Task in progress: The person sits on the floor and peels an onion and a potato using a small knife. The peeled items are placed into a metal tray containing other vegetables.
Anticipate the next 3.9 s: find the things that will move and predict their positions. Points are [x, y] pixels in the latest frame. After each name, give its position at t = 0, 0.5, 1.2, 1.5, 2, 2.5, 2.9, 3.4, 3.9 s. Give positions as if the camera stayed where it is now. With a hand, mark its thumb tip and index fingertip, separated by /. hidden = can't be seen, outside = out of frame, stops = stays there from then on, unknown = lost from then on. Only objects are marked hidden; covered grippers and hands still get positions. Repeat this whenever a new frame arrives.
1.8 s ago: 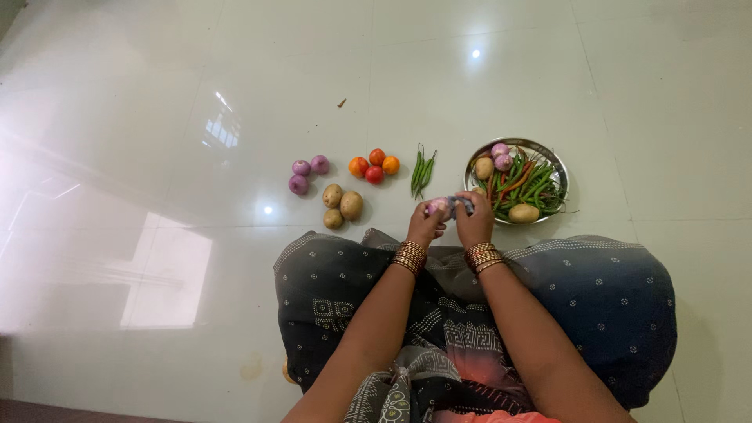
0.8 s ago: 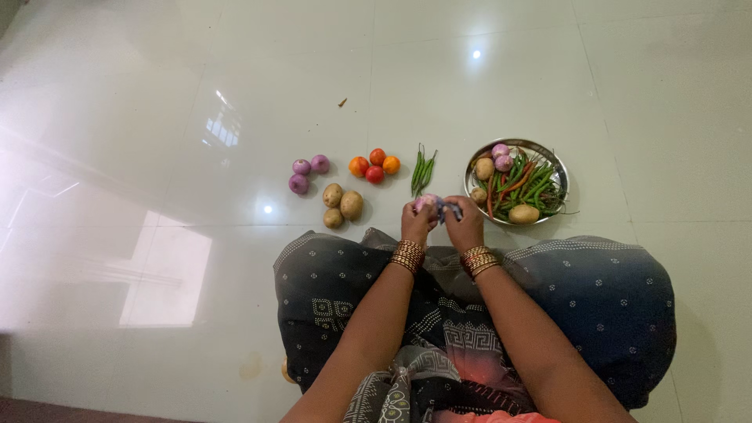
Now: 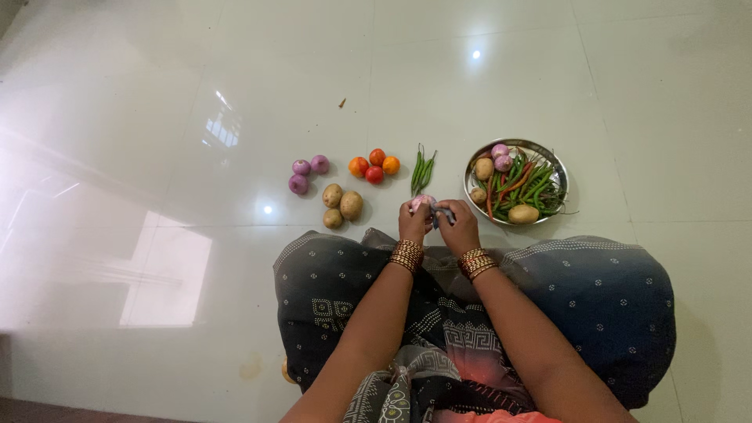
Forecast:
purple onion: [423, 206] [428, 206] [429, 204] [432, 204] [425, 205] [439, 205] [424, 206] [433, 206] [438, 209]
small blue-grey knife: [443, 214] [452, 207] [451, 208] [453, 207] [444, 212] [462, 206] [441, 213] [453, 206] [457, 206]
left hand: [425, 202]/[421, 201] [433, 203]/[427, 203] [430, 205]/[423, 202] [432, 205]/[425, 199] [425, 202]/[420, 202] [440, 210]/[433, 194] [424, 201]/[421, 194] [437, 206]/[434, 196] [446, 210]/[441, 197]
right hand: [440, 211]/[440, 205] [449, 207]/[449, 201] [448, 207]/[448, 201] [451, 206]/[450, 200] [442, 211]/[444, 204] [459, 202]/[458, 197] [437, 214]/[436, 207] [450, 206]/[451, 199] [452, 206]/[453, 199]

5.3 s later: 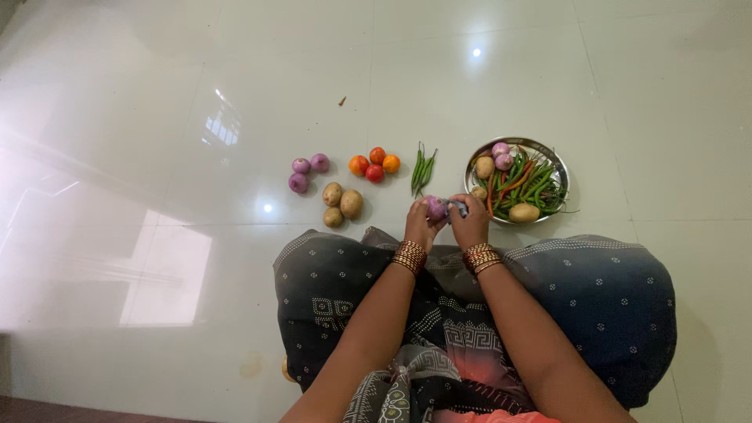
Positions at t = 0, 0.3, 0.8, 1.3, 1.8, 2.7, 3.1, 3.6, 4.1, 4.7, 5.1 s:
left hand: [425, 201]/[432, 196] [433, 201]/[431, 196] [440, 207]/[439, 198] [433, 204]/[432, 201] [427, 200]/[425, 198] [436, 204]/[427, 202] [433, 204]/[423, 200] [444, 210]/[436, 205] [441, 210]/[434, 206] [432, 204]/[425, 203] [431, 203]/[420, 202]

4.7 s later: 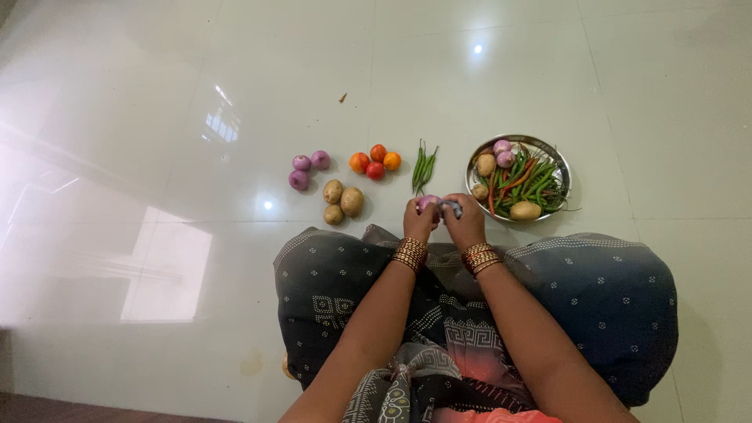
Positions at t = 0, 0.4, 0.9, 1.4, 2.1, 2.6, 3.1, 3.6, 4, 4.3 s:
small blue-grey knife: [450, 207] [451, 205] [461, 203] [456, 205] [458, 204] [447, 209] [451, 206] [461, 203] [448, 209] [465, 203]

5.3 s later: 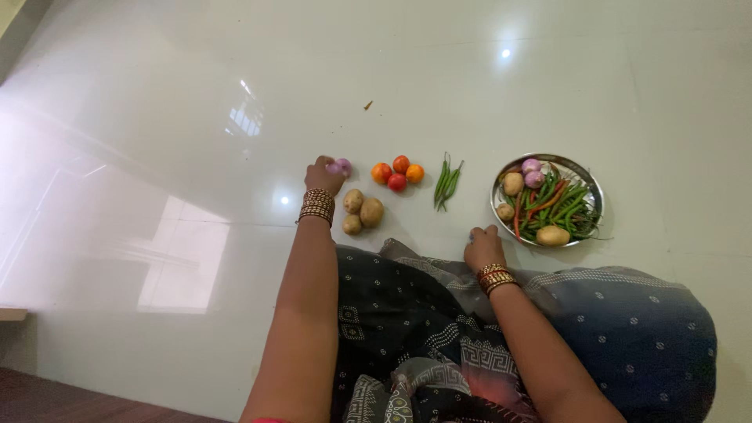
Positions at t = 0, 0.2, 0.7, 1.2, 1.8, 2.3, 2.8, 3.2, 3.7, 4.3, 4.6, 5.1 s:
purple onion: [333, 169] [332, 172] hidden hidden hidden [341, 189] stops
small blue-grey knife: [472, 235] [469, 236] [465, 232] [464, 232] [465, 232] [464, 231] [475, 234] [484, 237] [499, 241] [475, 259] [478, 264] [474, 254]
oval light-brown potato: [552, 236] [552, 236] [552, 236] [552, 236] [552, 236] [552, 236] [546, 238] [522, 240] [487, 241] [459, 240] [462, 236] [457, 231]
left hand: [343, 170]/[332, 164] [335, 168]/[328, 163] [343, 179]/[334, 167] [345, 182]/[336, 167] [354, 180]/[333, 167] [403, 183]/[391, 175] [425, 222]/[416, 209] [447, 272]/[441, 253] [469, 242]/[473, 242] [452, 240]/[460, 238] [456, 243]/[462, 238] [458, 238]/[461, 231]
right hand: [469, 246]/[473, 234] [466, 242]/[469, 232] [463, 237]/[466, 226] [461, 237]/[466, 226] [461, 238]/[466, 227] [471, 235]/[463, 228] [540, 243]/[569, 234] [523, 250]/[574, 233] [477, 257]/[499, 230] [480, 266]/[474, 251] [484, 265]/[480, 255] [482, 256]/[474, 248]

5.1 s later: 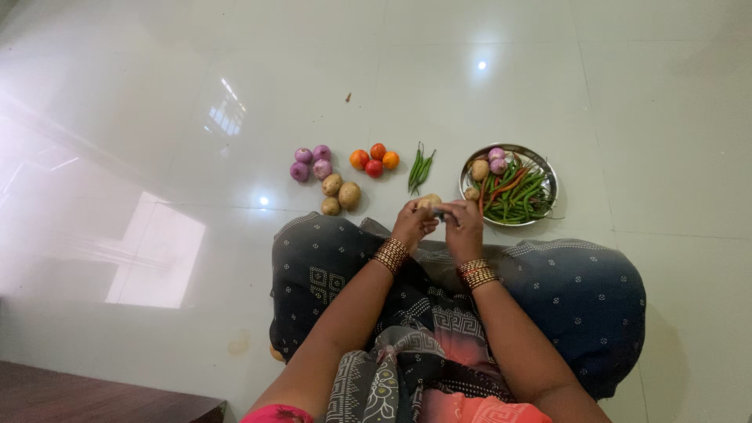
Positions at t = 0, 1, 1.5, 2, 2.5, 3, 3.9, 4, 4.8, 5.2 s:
small blue-grey knife: [441, 213] [450, 205] [435, 204] [434, 207] [442, 202] [424, 202] [439, 208] [442, 207] [444, 205] [427, 211]
left hand: [428, 205]/[431, 200] [428, 204]/[436, 201] [415, 193]/[437, 205] [412, 190]/[433, 210] [417, 197]/[438, 211] [407, 194]/[425, 204] [423, 196]/[437, 211] [424, 198]/[439, 211] [425, 200]/[442, 214] [414, 194]/[430, 208]
right hand: [447, 215]/[441, 207] [456, 203]/[450, 196] [441, 205]/[437, 196] [438, 207]/[437, 201] [443, 208]/[443, 200] [439, 217]/[424, 199] [443, 212]/[442, 200] [446, 211]/[444, 201] [449, 209]/[447, 199] [433, 215]/[430, 206]

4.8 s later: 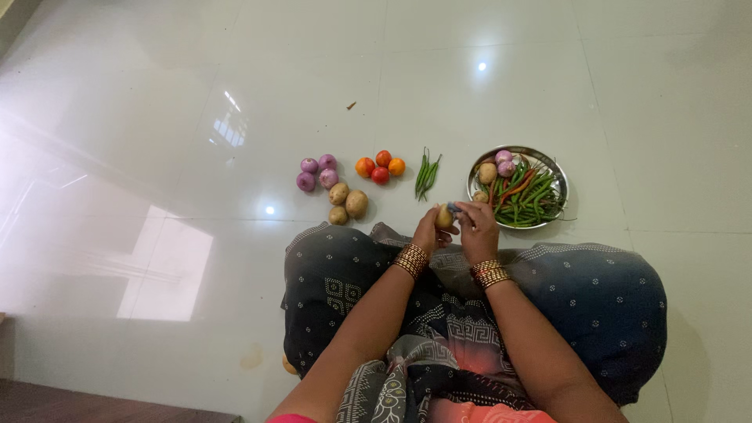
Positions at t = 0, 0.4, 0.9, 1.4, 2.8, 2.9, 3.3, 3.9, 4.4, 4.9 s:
small blue-grey knife: [455, 210] [438, 217] [445, 215] [458, 209] [447, 214] [443, 218] [459, 209] [462, 210] [451, 213] [443, 217]
left hand: [435, 205]/[452, 219] [423, 199]/[439, 213] [428, 201]/[447, 213] [437, 202]/[451, 214] [427, 202]/[438, 206] [426, 204]/[435, 206] [435, 206]/[446, 209] [442, 206]/[448, 213] [437, 203]/[444, 210] [429, 202]/[439, 208]
right hand: [460, 214]/[458, 204] [444, 221]/[441, 212] [447, 219]/[446, 210] [461, 214]/[461, 205] [449, 219]/[448, 210] [446, 222]/[444, 212] [460, 213]/[461, 206] [462, 212]/[461, 206] [455, 216]/[454, 209] [446, 220]/[446, 212]

